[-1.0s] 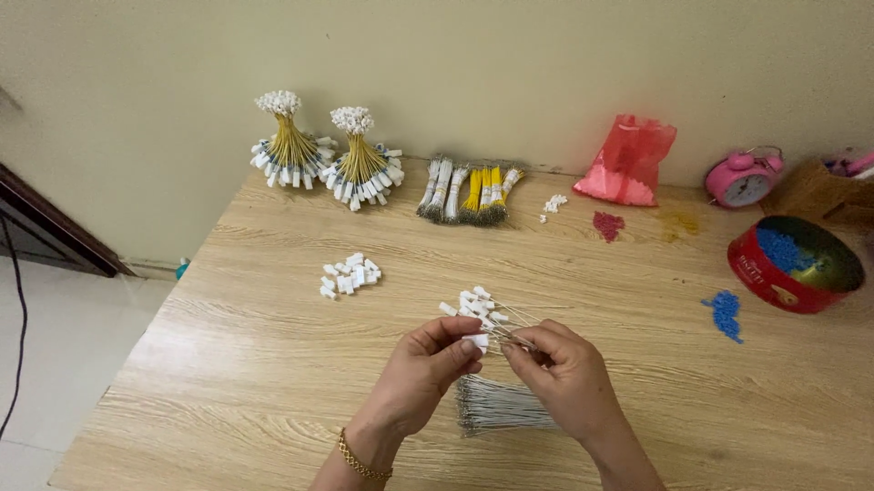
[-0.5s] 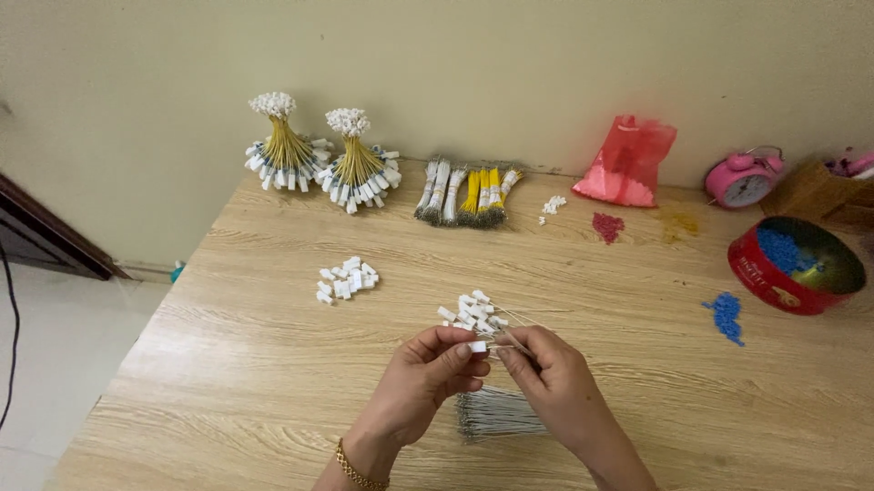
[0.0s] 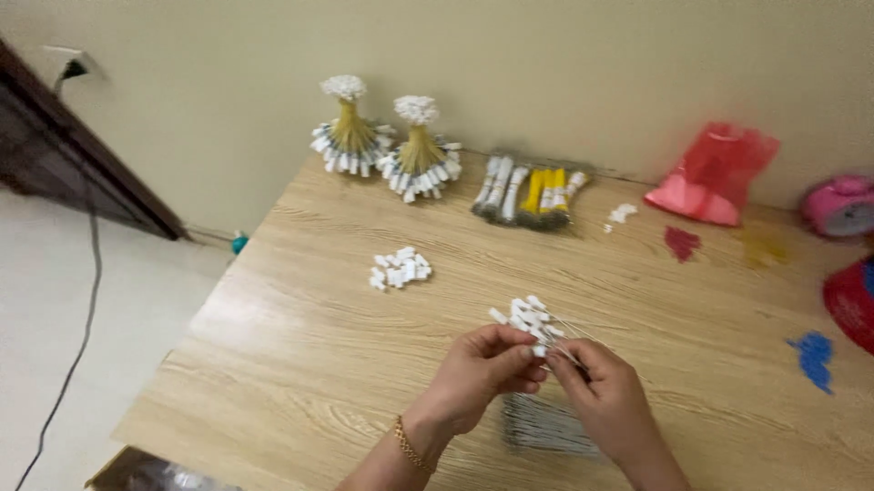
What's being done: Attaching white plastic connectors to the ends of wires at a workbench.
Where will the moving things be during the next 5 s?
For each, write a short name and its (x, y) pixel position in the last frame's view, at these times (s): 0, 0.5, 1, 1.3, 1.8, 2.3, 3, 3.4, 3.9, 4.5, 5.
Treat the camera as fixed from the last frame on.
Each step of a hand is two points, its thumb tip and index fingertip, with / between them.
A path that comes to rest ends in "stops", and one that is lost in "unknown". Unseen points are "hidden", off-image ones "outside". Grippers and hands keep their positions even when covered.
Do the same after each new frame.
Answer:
white plastic connector: hidden hidden hidden hidden hidden hidden hidden hidden hidden (513, 331) (541, 350)
left hand: (525, 349)/(531, 344) (394, 282)/(379, 279) (421, 288)/(418, 284) (534, 342)/(544, 340) (547, 346)/(550, 353) (522, 332)/(534, 326) (524, 333)/(533, 342) (526, 333)/(530, 342) (400, 286)/(384, 267) (507, 340)/(510, 330) (527, 346)/(543, 341)
right hand: (555, 360)/(552, 355) (573, 347)/(566, 329) (574, 351)/(570, 346) (571, 354)/(568, 349) (567, 357)/(562, 350) (565, 359)/(567, 357) (561, 361)/(560, 351) (552, 356)/(551, 351) (571, 339)/(567, 321) (572, 358)/(562, 349) (573, 367)/(570, 362)

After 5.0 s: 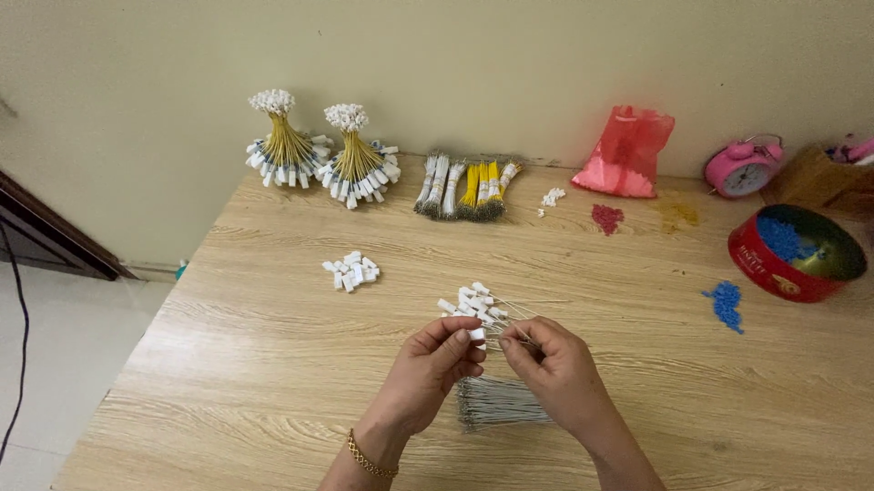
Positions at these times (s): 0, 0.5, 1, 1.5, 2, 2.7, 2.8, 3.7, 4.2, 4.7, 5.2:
left hand: (463, 333)/(478, 325) (456, 332)/(471, 325) (457, 333)/(472, 326) (457, 335)/(474, 329) (467, 332)/(480, 328) (324, 279)/(327, 269) (321, 279)/(318, 273) (479, 341)/(482, 342) (475, 335)/(483, 336) (470, 339)/(479, 328) (467, 335)/(478, 326)
right hand: (507, 344)/(505, 341) (505, 343)/(506, 337) (501, 344)/(502, 337) (496, 343)/(496, 335) (488, 339)/(490, 337) (509, 325)/(511, 321) (504, 327)/(504, 325) (498, 349)/(494, 346) (506, 344)/(502, 339) (501, 346)/(503, 341) (493, 343)/(496, 340)

